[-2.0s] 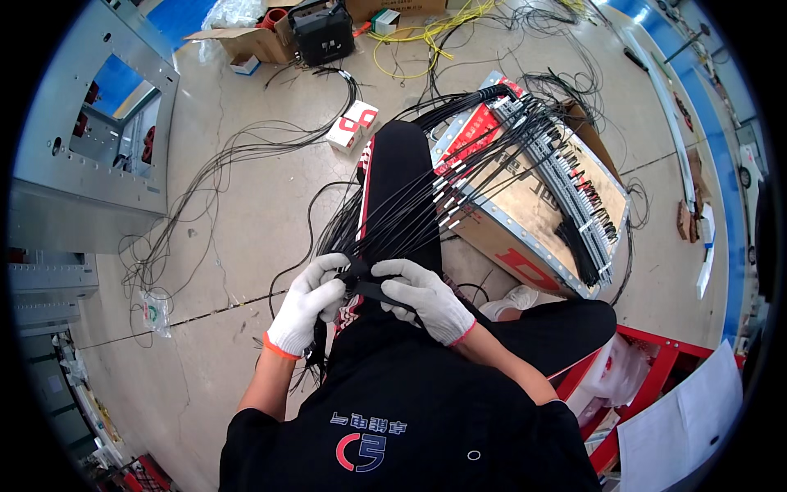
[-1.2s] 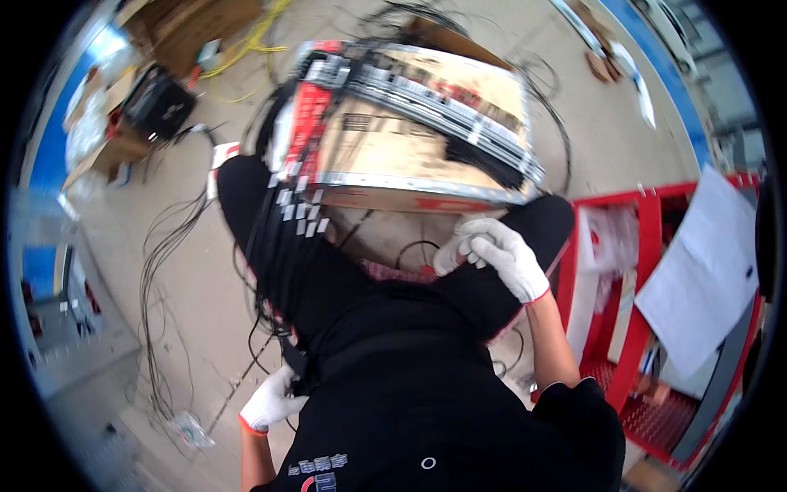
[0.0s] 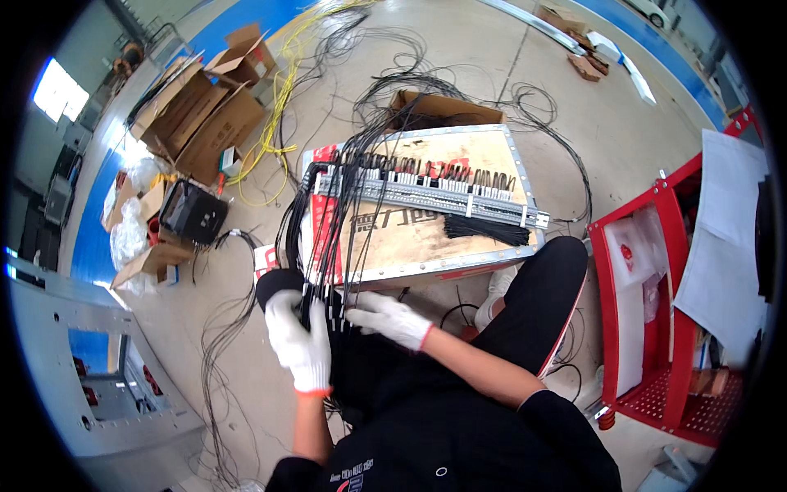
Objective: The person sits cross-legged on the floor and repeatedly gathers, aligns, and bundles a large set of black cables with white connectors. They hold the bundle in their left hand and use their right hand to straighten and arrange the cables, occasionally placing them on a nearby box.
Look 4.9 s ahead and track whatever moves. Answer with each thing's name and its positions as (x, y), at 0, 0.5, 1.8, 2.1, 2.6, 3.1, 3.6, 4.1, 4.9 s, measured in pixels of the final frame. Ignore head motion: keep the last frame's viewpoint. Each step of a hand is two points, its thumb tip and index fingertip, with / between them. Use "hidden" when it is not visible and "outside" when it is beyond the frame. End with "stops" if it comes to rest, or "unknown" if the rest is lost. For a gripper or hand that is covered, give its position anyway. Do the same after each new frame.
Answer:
bundle of black cables with white markers: (322, 285) (382, 304) (369, 315) (369, 307) (367, 299) (354, 304) (369, 301) (371, 294) (338, 292)
left hand: (313, 307)/(294, 294) (400, 362)/(393, 347) (377, 348)/(378, 351) (371, 349)/(376, 351) (365, 350)/(375, 350) (362, 357)/(372, 357) (369, 355)/(381, 355) (365, 365)/(378, 360) (333, 367)/(323, 351)
right hand: (349, 314)/(347, 307) (401, 314)/(393, 316) (384, 320)/(376, 328) (417, 212)/(410, 224) (384, 266)/(374, 285) (375, 281)/(364, 276) (361, 339)/(361, 350) (379, 173)/(366, 180) (322, 327)/(322, 331)

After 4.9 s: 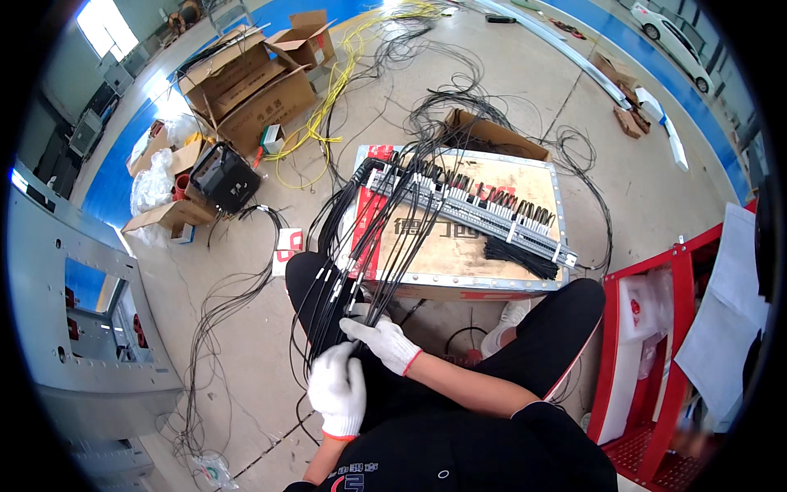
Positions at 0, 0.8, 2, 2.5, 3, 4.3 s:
bundle of black cables with white markers: (369, 289) (400, 298) (461, 305) (455, 295) (454, 305) (434, 298)
left hand: (349, 362)/(344, 345) (391, 388)/(398, 381) (385, 396)/(394, 400) (404, 348)/(416, 360) (406, 350)/(402, 360) (394, 356)/(399, 362)
right hand: (345, 320)/(342, 324) (395, 310)/(382, 325) (487, 284)/(478, 290) (416, 339)/(414, 341) (424, 343)/(421, 347) (402, 347)/(401, 354)

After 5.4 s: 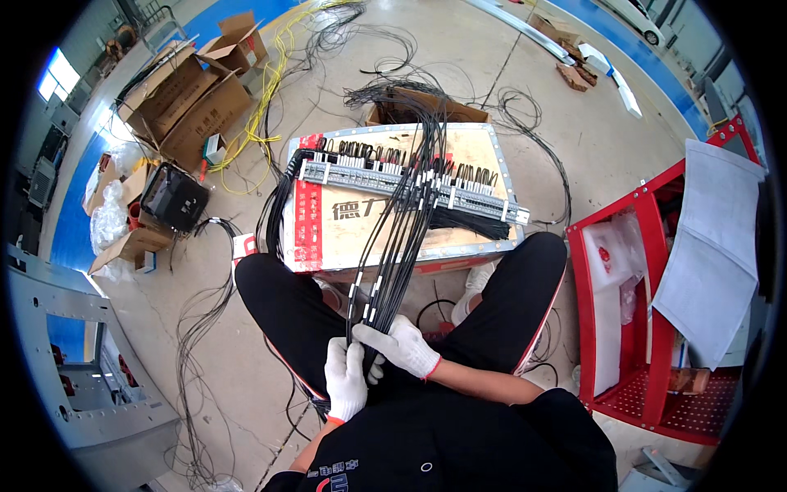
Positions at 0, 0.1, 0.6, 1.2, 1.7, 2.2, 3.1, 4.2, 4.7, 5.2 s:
bundle of black cables with white markers: (389, 273) (389, 271) (391, 277) (396, 270) (389, 270) (395, 272) (289, 297) (370, 269) (365, 228) (376, 277)
left hand: (354, 343)/(360, 347) (351, 344)/(357, 347) (355, 347)/(359, 348) (358, 345)/(360, 348) (359, 346)/(361, 349) (360, 346)/(366, 348) (254, 408)/(263, 418) (319, 461)/(315, 458) (369, 290)/(376, 288) (374, 348)/(385, 355)
right hand: (360, 333)/(362, 338) (361, 330)/(363, 336) (404, 232)/(394, 236) (368, 314)/(362, 325) (380, 277)/(372, 277) (408, 208)/(395, 212) (303, 332)/(278, 305) (346, 281)/(343, 294) (342, 220)/(342, 235) (361, 313)/(355, 315)

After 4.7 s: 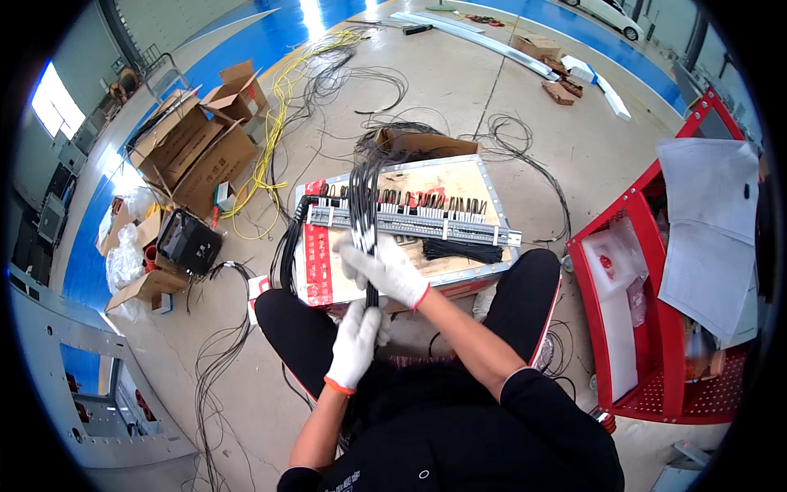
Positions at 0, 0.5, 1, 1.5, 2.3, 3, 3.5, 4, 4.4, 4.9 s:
bundle of black cables with white markers: (368, 261) (382, 305) (378, 300) (392, 301) (386, 297) (376, 296) (386, 297) (385, 297) (390, 298) (383, 296)
left hand: (375, 315)/(382, 314) (384, 369)/(395, 376) (376, 354)/(396, 351) (364, 344)/(377, 353) (385, 349)/(384, 345) (375, 357)/(372, 360) (385, 359)/(379, 361) (383, 360)/(376, 363) (381, 359)/(383, 362) (370, 357)/(372, 362)
right hand: (347, 254)/(348, 268) (370, 338)/(366, 341) (386, 280)/(378, 263) (419, 210)/(412, 211) (395, 338)/(394, 344) (430, 198)/(419, 203) (392, 319)/(382, 322) (414, 209)/(402, 216) (384, 347)/(382, 353) (396, 221)/(385, 231)

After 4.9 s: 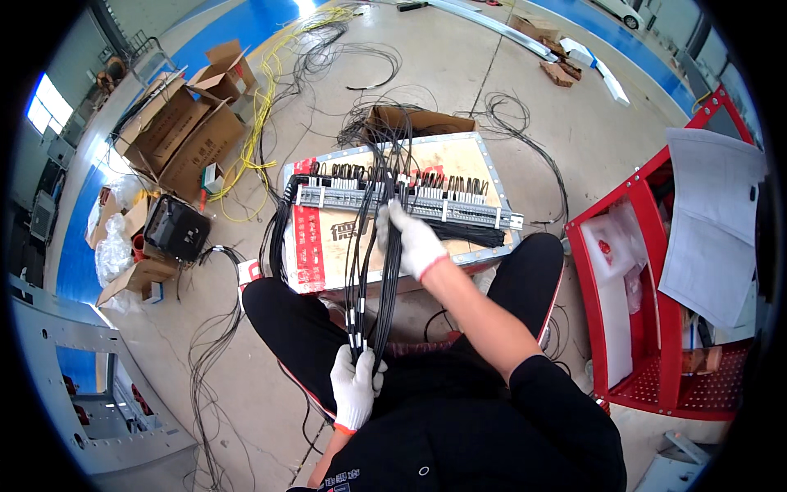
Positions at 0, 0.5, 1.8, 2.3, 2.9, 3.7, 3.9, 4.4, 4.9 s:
right hand: (392, 201)/(380, 212) (382, 302)/(381, 307) (384, 297)/(378, 303) (378, 285)/(377, 278) (385, 234)/(378, 242) (383, 220)/(379, 234) (375, 296)/(370, 294) (378, 280)/(372, 292) (375, 246)/(369, 257)

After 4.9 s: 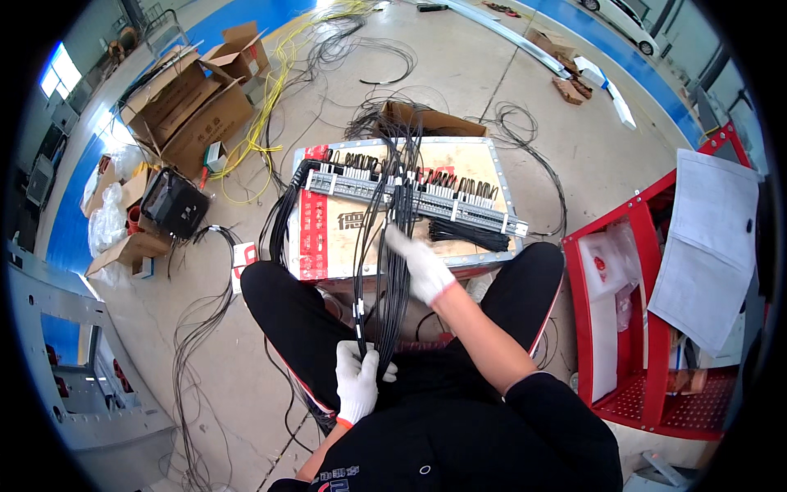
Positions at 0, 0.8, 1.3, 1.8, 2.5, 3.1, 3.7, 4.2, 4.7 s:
bundle of black cables with white markers: (390, 283) (397, 281) (396, 282) (390, 283) (388, 280) (377, 275) (392, 275) (369, 261) (384, 265)
left hand: (374, 350)/(369, 349) (374, 350)/(376, 349) (370, 351)/(369, 354) (369, 350)/(369, 355) (378, 351)/(375, 354) (344, 394)/(368, 373) (374, 355)/(394, 363) (345, 335)/(361, 341) (364, 335)/(377, 345)
right hand: (387, 238)/(378, 248) (398, 219)/(391, 225) (377, 328)/(374, 329) (385, 245)/(376, 251) (386, 213)/(371, 222) (337, 328)/(324, 318) (399, 227)/(395, 228) (433, 136)/(435, 129) (429, 152)/(430, 139)

